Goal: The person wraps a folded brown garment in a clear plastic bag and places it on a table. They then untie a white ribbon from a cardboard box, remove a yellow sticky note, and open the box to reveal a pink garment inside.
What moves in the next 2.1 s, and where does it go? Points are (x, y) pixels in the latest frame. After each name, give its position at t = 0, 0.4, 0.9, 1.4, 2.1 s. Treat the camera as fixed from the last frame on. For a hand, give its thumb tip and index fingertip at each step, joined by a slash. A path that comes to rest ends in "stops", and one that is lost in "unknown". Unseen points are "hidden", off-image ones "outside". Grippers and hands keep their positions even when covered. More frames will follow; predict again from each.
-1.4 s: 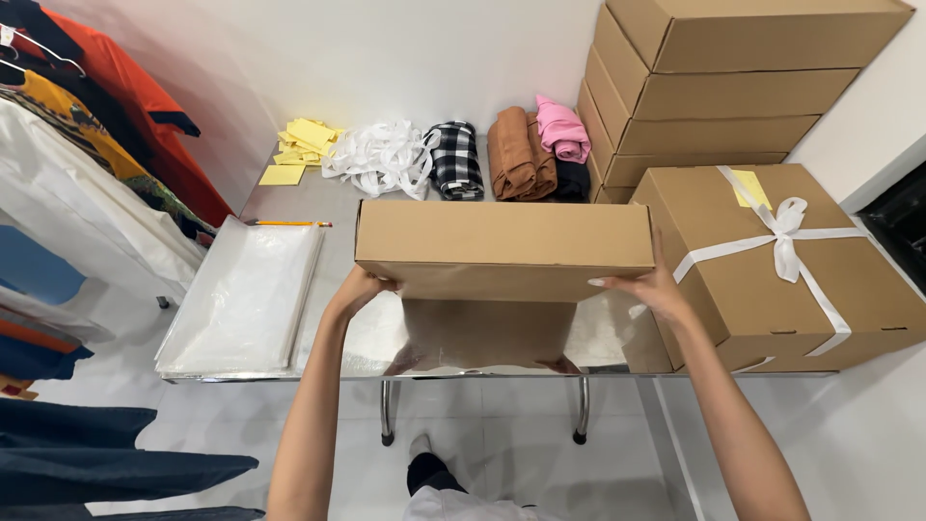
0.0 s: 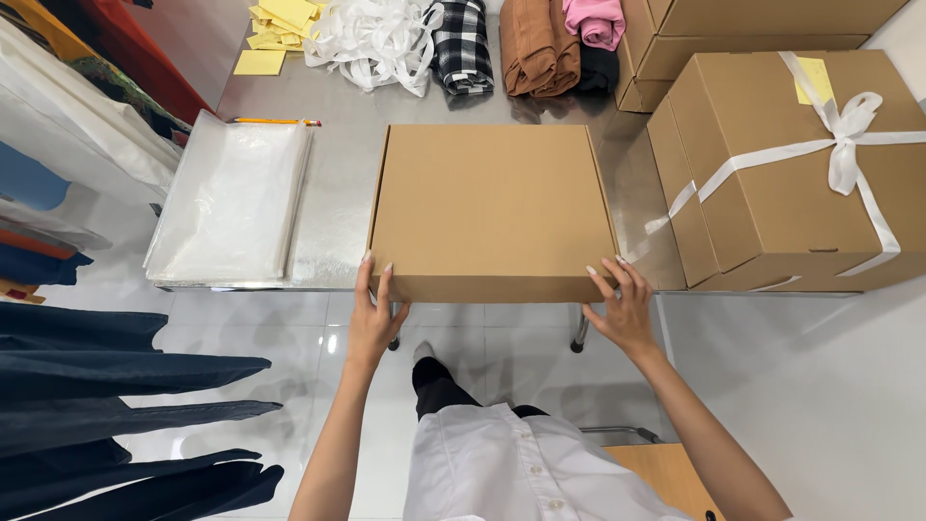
flat brown cardboard box with hinged lid: (491, 211) (491, 214) (492, 194) (498, 136) (493, 111)
left hand: (405, 298)/(389, 264) (410, 320)/(398, 266) (374, 250)/(359, 225) (346, 81)/(331, 31) (388, 45)/(386, 39)
right hand: (586, 299)/(589, 271) (586, 317)/(585, 274) (607, 250)/(617, 239) (658, 71)/(685, 17) (584, 88)/(599, 77)

